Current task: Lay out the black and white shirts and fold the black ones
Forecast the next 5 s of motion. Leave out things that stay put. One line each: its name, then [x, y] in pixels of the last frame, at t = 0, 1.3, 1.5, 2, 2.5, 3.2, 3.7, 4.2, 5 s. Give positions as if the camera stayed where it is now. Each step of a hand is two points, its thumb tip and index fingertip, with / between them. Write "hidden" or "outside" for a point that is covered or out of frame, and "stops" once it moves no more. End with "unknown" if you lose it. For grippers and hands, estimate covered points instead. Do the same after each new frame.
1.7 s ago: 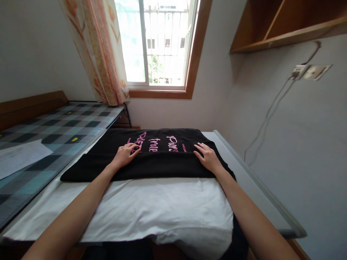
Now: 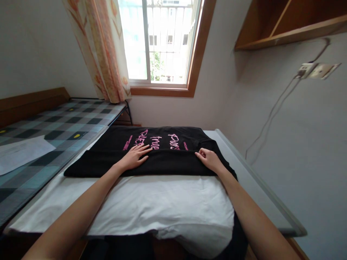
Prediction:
right hand: [195, 153]/[201, 158] [196, 153]/[201, 158] [196, 153]/[201, 158] [196, 153]/[201, 158] [196, 153]/[201, 158] [197, 153]/[201, 158] [197, 153]/[201, 158] [198, 152]/[198, 154] [197, 153]/[195, 152]

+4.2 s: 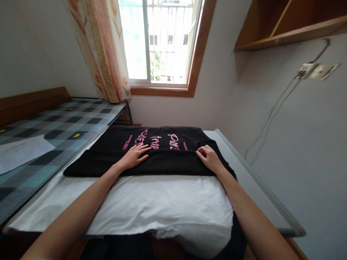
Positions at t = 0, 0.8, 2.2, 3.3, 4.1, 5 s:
left hand: [149, 156]/[152, 148] [146, 150]/[143, 152] [155, 164]/[157, 150] [148, 145]/[148, 140] [148, 147]/[146, 140] unknown
right hand: [197, 152]/[198, 154] [197, 153]/[195, 152] [192, 155]/[193, 147] [201, 160]/[201, 155] [195, 125]/[198, 124] unknown

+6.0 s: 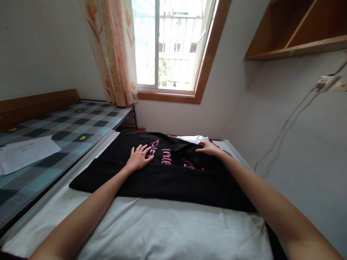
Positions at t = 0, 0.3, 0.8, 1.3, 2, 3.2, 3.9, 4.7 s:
right hand: [195, 150]/[196, 146] [195, 157]/[192, 156] [211, 164]/[200, 153] [211, 160]/[204, 156] [213, 141]/[212, 136] [198, 161]/[196, 158] [209, 144]/[206, 140] [212, 142]/[211, 141]

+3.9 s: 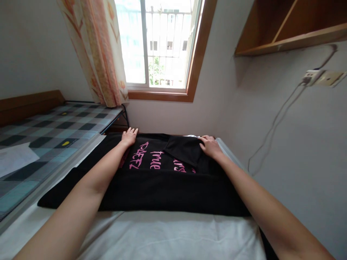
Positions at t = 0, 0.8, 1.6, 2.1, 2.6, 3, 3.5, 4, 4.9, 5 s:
left hand: [134, 138]/[139, 130] [118, 137]/[122, 135] [77, 168]/[88, 164] [75, 173]/[86, 170] [80, 175]/[87, 173] [94, 172]/[99, 172] [82, 177]/[89, 174] [71, 176]/[83, 173] [105, 168]/[108, 160] [109, 170]/[112, 159]
right hand: [201, 144]/[197, 139] [204, 141]/[203, 140] [223, 170]/[218, 168] [226, 177]/[221, 175] [227, 179]/[225, 177] [227, 172]/[227, 173] [214, 180]/[212, 174] [211, 178]/[204, 176] [215, 170]/[212, 159] [209, 178]/[207, 165]

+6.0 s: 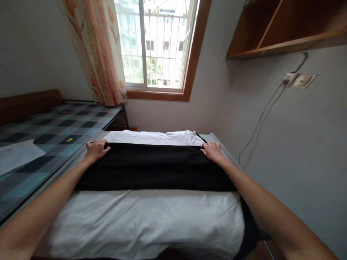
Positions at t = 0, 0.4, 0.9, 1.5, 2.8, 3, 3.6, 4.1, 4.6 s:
black T-shirt with pink lettering: [156, 166] [154, 160] [153, 151] stops
left hand: [109, 147]/[108, 144] [107, 141]/[103, 139] [109, 138]/[108, 132] [107, 150]/[113, 147] [90, 154]/[96, 152] [99, 153]/[102, 150] [106, 149]/[106, 145] [98, 149]/[96, 147] [95, 150]/[87, 154]
right hand: [201, 149]/[203, 147] [199, 139]/[200, 137] [191, 134]/[192, 133] [188, 143]/[189, 142] [156, 150]/[155, 148] [169, 149]/[167, 145] [204, 147]/[201, 146] [191, 147]/[193, 148] [192, 148]/[192, 148]

